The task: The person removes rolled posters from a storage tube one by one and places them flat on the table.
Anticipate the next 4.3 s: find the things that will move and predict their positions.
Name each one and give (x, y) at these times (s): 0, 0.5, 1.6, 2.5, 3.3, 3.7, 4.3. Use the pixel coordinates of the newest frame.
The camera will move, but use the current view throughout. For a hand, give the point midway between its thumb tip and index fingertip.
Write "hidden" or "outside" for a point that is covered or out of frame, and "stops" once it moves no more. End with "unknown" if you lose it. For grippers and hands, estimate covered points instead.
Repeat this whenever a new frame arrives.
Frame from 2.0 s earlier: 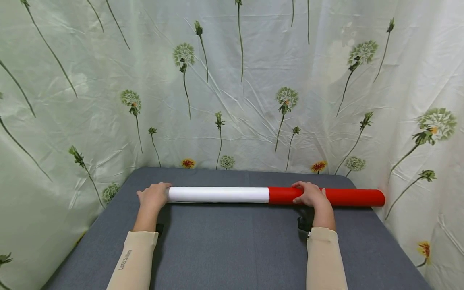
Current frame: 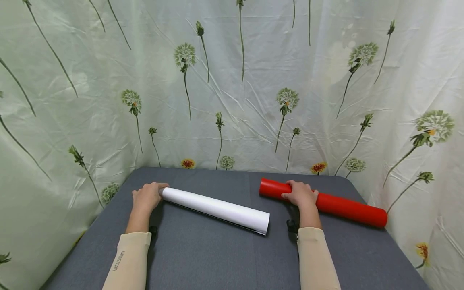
red storage tube: (321, 203) (315, 211) hidden (299, 198) (277, 186) (267, 181) (251, 178)

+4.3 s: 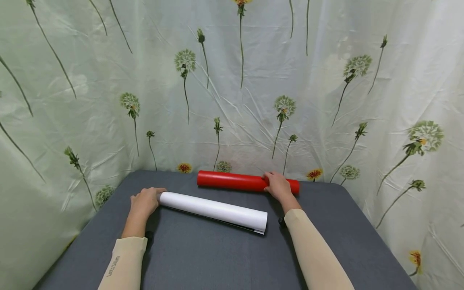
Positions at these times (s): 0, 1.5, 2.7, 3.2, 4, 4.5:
red storage tube: (248, 183) (240, 173) stops
white-backed printed poster: (212, 210) (219, 197) (225, 197) (226, 199) (227, 205) (228, 206)
left hand: (156, 197) (167, 202) (206, 199) (206, 202) (211, 212) (215, 215)
right hand: (262, 185) (248, 183) (244, 199) (245, 199) (247, 199) (244, 206)

